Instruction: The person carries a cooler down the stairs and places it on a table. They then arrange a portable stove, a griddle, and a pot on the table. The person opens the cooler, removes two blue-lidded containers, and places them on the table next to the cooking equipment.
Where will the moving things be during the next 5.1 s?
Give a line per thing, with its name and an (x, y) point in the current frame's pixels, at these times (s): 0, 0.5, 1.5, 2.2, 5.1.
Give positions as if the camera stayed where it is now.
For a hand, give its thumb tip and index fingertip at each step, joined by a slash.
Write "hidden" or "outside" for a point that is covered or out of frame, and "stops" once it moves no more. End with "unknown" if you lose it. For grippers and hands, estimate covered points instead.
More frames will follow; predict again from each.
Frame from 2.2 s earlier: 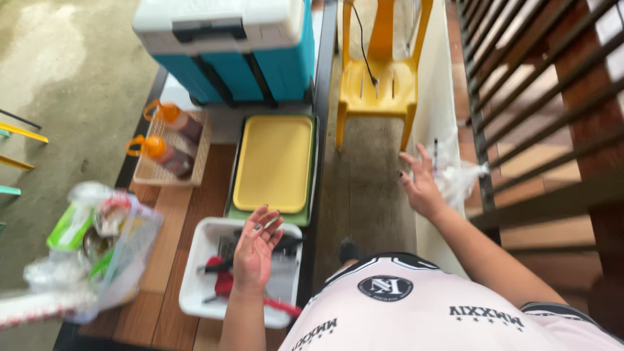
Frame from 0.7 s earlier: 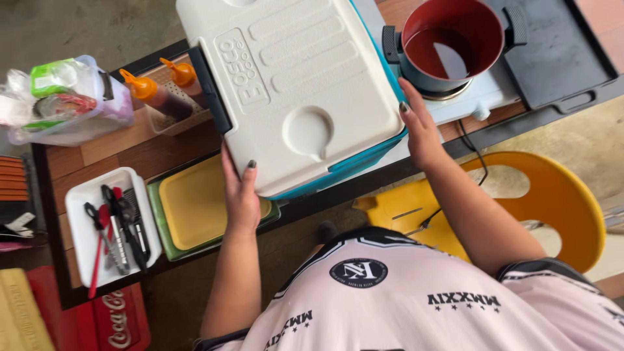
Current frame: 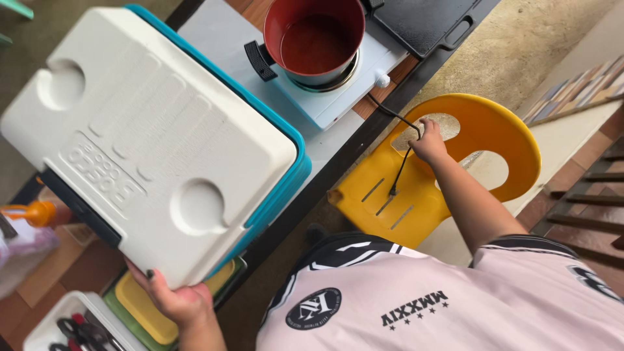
white and teal cooler: (161, 146) (156, 155) (168, 153) (170, 148) outside
black power cord: (414, 132) (415, 159) (318, 107) (305, 168) (305, 168)
left hand: (157, 272)/(128, 240) (154, 271)/(129, 242) (159, 263)/(131, 243) (165, 260)/(137, 237) outside
right hand: (405, 139)/(415, 119) (419, 191)/(425, 197) (270, 55)/(269, 61) (228, 73)/(220, 50) unknown

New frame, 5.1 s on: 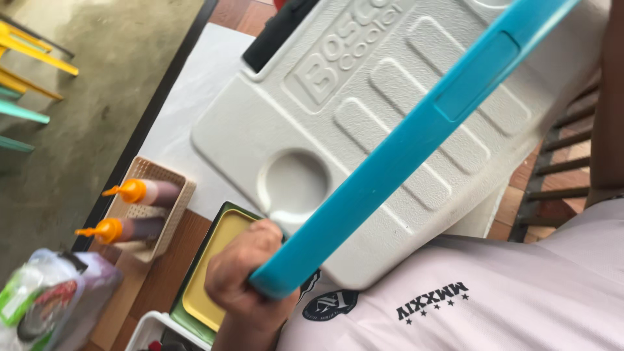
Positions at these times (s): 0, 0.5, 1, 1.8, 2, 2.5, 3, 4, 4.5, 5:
white and teal cooler: (400, 132) (478, 129) (514, 130) (444, 149) (443, 148) (455, 144) (422, 126) stops
white portable stove: (332, 54) (332, 54) (332, 54) (332, 54) (332, 54) (332, 54) (332, 54) (335, 86) (315, 132) (305, 155)
pot with red interior: outside outside outside outside outside outside outside (300, 26) (273, 82) (257, 114)
black griddle: outside outside outside outside outside outside outside outside (312, 20) (296, 48)
left hand: (287, 255)/(277, 268) (391, 124)/(380, 126) (420, 92)/(417, 88) (371, 124)/(376, 123) (374, 128)/(379, 124) (367, 164)/(378, 152) (323, 129)/(318, 117) (311, 111)/(307, 113) (289, 154)/(284, 156) (275, 179)/(268, 178)

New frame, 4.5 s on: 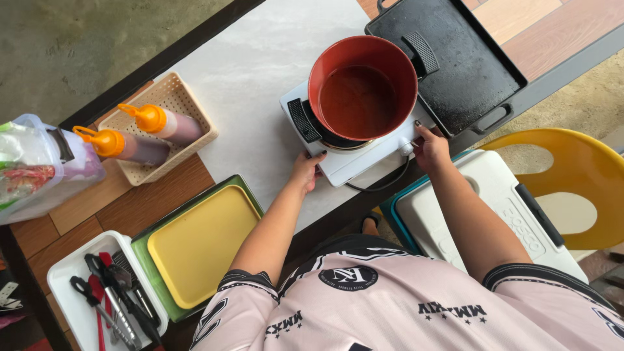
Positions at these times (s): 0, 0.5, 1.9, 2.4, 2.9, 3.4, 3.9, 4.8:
white portable stove: (366, 151) (341, 166) (342, 152) (345, 163) (344, 165) (341, 167) (343, 164) (338, 159)
black power cord: (387, 184) (387, 184) (401, 214) (383, 192) stops
pot with red interior: (362, 90) (324, 115) (323, 114) (323, 114) (314, 117) (312, 118) (315, 116) (320, 110)
black griddle: (453, 60) (416, 89) (419, 111) (419, 111) (413, 74) (408, 77) (405, 76) (400, 87)
left hand: (326, 151)/(319, 146) (298, 168)/(292, 159) (302, 197)/(296, 181) (286, 172)/(293, 168) (279, 174)/(285, 171) (277, 175)/(285, 171) (279, 173)/(286, 170) (248, 152)/(246, 141)
right hand: (417, 123)/(418, 117) (387, 138)/(389, 132) (372, 270)/(367, 259) (489, 83)/(489, 70) (455, 54)/(437, 74) (448, 67)/(456, 72) (450, 65)/(458, 73) (420, 61)/(420, 50)

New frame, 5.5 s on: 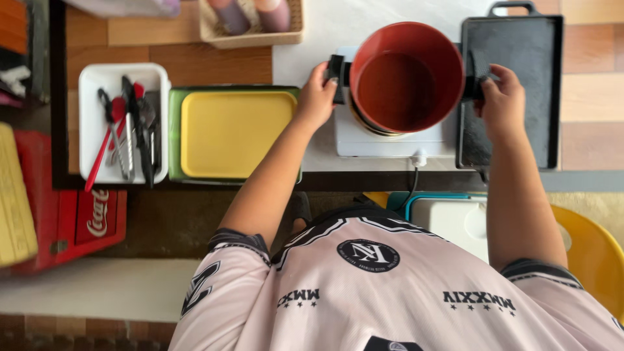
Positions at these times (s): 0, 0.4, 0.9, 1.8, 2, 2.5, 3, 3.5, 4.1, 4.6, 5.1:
stacked yellow and green trays: (237, 135) (237, 135) (255, 134) (271, 114) (267, 119) stops
white tub of utensils: (124, 123) (124, 123) (124, 123) (124, 123) (124, 123) (163, 117) (175, 115) (155, 110) stops
left hand: (336, 81)/(331, 65) (265, 155)/(254, 133) (237, 182)/(248, 175) (223, 176)/(227, 149) (130, 170)/(118, 145) (123, 168)/(116, 151) (135, 160)/(127, 146) (221, 174)/(228, 145) (221, 186)/(227, 154) (227, 185)/(224, 152) (235, 187)/(216, 158)
right hand: (488, 80)/(489, 67) (445, 127)/(447, 118) (319, 170)/(333, 154) (342, 170)/(355, 160) (329, 201)/(335, 188) (313, 211)/(317, 191) (313, 209)/(318, 193) (303, 178)/(310, 151) (302, 182)/(309, 155) (309, 190)/(318, 165) (315, 173)/(309, 151)

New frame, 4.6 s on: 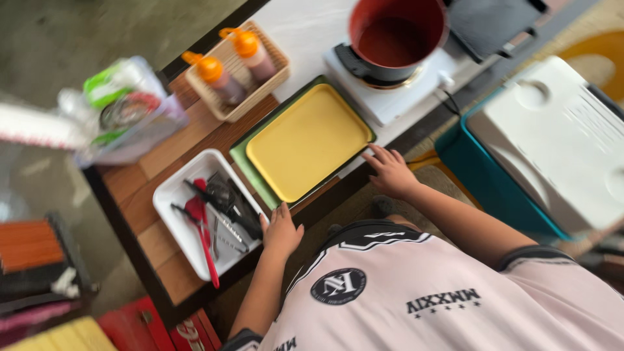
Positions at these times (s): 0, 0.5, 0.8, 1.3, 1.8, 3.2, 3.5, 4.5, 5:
white and teal cooler: (541, 151) (541, 151) (541, 151) (541, 151) (541, 151) hidden hidden (528, 162) (528, 162)
blue-lidded jar: hidden hidden hidden hidden hidden (600, 178) (600, 178) (600, 178) (585, 168)
left hand: (301, 227)/(280, 202) (308, 224)/(278, 211) (310, 246)/(278, 241) (310, 213)/(303, 219) (412, 128)/(454, 139) (419, 188)/(440, 161) (425, 182)/(444, 162) (380, 199)/(392, 176) (411, 179)/(421, 156)
right hand: (371, 179)/(363, 154) (366, 162)/(348, 149) (340, 169)/(322, 160) (372, 184)/(373, 179) (407, 192)/(421, 157) unknown

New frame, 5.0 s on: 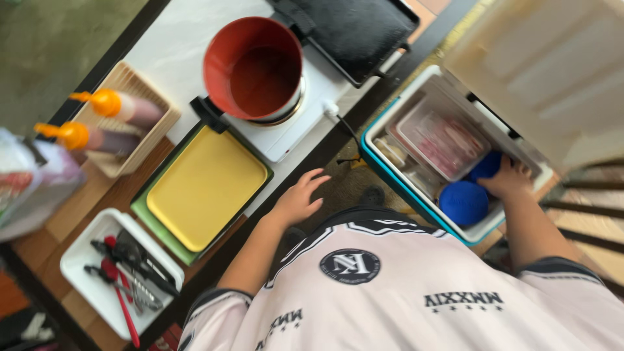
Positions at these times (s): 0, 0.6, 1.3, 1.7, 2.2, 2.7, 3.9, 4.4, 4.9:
blue-lidded jar: (487, 166) (483, 175) (478, 173) (483, 175) (489, 171) (520, 166) (124, 113) (7, 85) hidden
orange-capped dark sauce bottle: (96, 138) (96, 138) (96, 138) (96, 138) (96, 138) (96, 138) (125, 128) (119, 134) (119, 133)
left hand: (321, 203)/(328, 177) (354, 184)/(363, 159) (355, 190)/(364, 167) (346, 192)/(356, 168) (358, 191)/(370, 170) (395, 179)/(412, 157) (128, 120)/(88, 116) (108, 132)/(70, 118) (118, 151)/(89, 136)
right hand: (472, 179)/(507, 146) (489, 198)/(487, 148) (479, 199)/(476, 161) (477, 204)/(474, 164) (474, 208)/(467, 165) (513, 211)/(490, 157) (283, 122)/(201, 95) (178, 88)/(87, 47) unknown

